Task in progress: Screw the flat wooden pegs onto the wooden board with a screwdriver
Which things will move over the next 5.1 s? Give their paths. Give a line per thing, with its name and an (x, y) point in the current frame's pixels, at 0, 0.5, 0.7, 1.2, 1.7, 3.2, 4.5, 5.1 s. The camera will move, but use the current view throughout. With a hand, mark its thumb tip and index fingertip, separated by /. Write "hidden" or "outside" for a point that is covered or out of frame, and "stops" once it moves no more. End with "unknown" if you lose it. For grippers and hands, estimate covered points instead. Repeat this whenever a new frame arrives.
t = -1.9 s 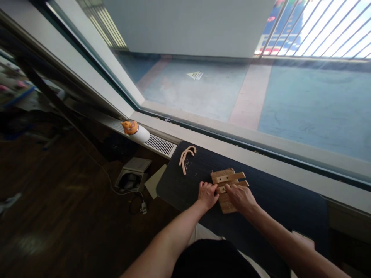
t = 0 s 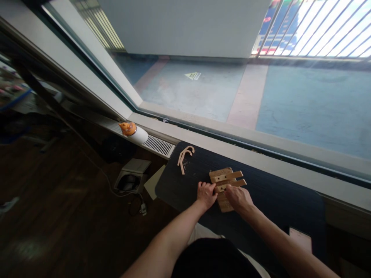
wooden board with two flat pegs: (224, 188) (224, 188) (224, 188) (224, 189) (233, 190) (228, 188) (224, 192) (224, 192)
small dark screwdriver: hidden hidden hidden (225, 189) (247, 208) (256, 189) (238, 197) (237, 196)
left hand: (217, 194)/(216, 186) (217, 194)/(216, 186) (217, 194)/(216, 186) (215, 197)/(210, 182) (218, 209)/(218, 199) (224, 209)/(218, 203) (220, 198)/(223, 190) (220, 199)/(223, 191)
right hand: (225, 197)/(226, 191) (228, 194)/(226, 196) (225, 192)/(228, 193) (226, 195)/(228, 195) (250, 207)/(247, 207) (251, 187)/(248, 189) (243, 202)/(239, 202) (243, 201)/(237, 199)

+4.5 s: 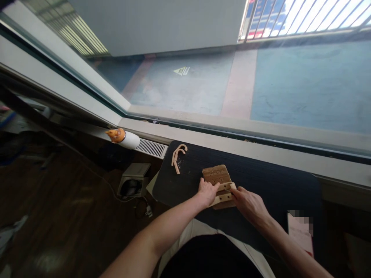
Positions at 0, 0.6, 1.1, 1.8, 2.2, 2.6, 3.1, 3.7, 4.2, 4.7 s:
right hand: (237, 195)/(233, 195) (237, 194)/(231, 192) (230, 192)/(228, 194) (230, 189)/(228, 192) (227, 190)/(227, 187) (229, 190)/(227, 192) (231, 192)/(228, 194) (231, 190)/(229, 191) (233, 193)/(234, 196) (233, 192)/(230, 194)

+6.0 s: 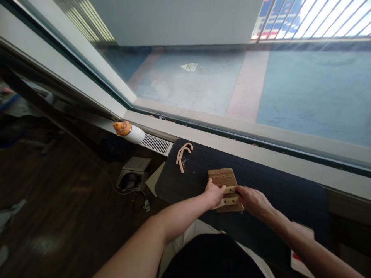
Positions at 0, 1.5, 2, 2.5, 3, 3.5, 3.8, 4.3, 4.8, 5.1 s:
wooden board with two flat pegs: (225, 190) (225, 189) (224, 190) (224, 190) (225, 190) (225, 191) (229, 200) (232, 199) stops
small dark screwdriver: (237, 192) (235, 193) (236, 193) (236, 193) (237, 193) (240, 194) (252, 200) (247, 204) (253, 206) (250, 200)
left hand: (221, 198)/(223, 188) (221, 199)/(223, 188) (220, 199)/(224, 187) (221, 198)/(224, 188) (221, 198)/(223, 188) (222, 201)/(223, 190) (219, 192)/(229, 177) (218, 201)/(213, 187) (216, 203)/(218, 177) (213, 199)/(220, 176)
right hand: (240, 194)/(237, 194) (240, 196)/(237, 199) (237, 196)/(233, 198) (239, 195)/(236, 195) (240, 194)/(241, 198) (241, 191)/(242, 199) (253, 201)/(250, 200) (248, 206)/(244, 205) (254, 209)/(252, 208) (254, 205)/(251, 194)

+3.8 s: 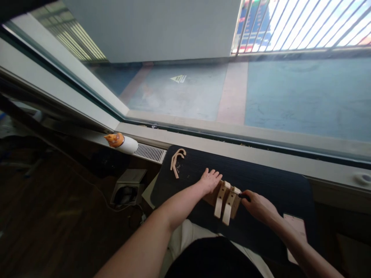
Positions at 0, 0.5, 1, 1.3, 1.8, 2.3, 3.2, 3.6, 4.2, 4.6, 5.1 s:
small dark screwdriver: (244, 196) (239, 201) (245, 202) (243, 197) (241, 197) (243, 201) (236, 200) (234, 199) (226, 196) (223, 193) (238, 197)
left hand: (213, 193)/(222, 177) (213, 202)/(208, 189) (211, 204)/(211, 178) (208, 200)/(213, 177) (212, 198)/(211, 178) (207, 196)/(208, 179) (214, 197)/(215, 193) stops
right hand: (244, 196)/(242, 196) (240, 202)/(238, 202) (246, 204)/(245, 204) (247, 201)/(243, 191) (241, 198)/(243, 192) (244, 200)/(244, 192) (240, 203)/(239, 206) (241, 201)/(236, 203) (231, 200)/(228, 202) (227, 196)/(225, 199) (238, 197)/(241, 203)

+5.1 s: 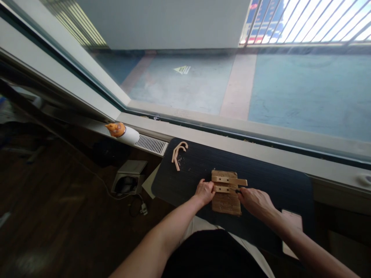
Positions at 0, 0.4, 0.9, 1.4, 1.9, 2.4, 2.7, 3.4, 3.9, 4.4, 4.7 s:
small dark screwdriver: (238, 192) (236, 193) (231, 190) (230, 190) (230, 190) (231, 190) (234, 192) (232, 191) stops
right hand: (239, 192)/(241, 198) (240, 195)/(238, 199) (235, 190)/(235, 195) (229, 201)/(231, 193) (226, 198)/(227, 189) (230, 200)/(232, 194) (234, 199)/(236, 197) (231, 198)/(234, 197) unknown

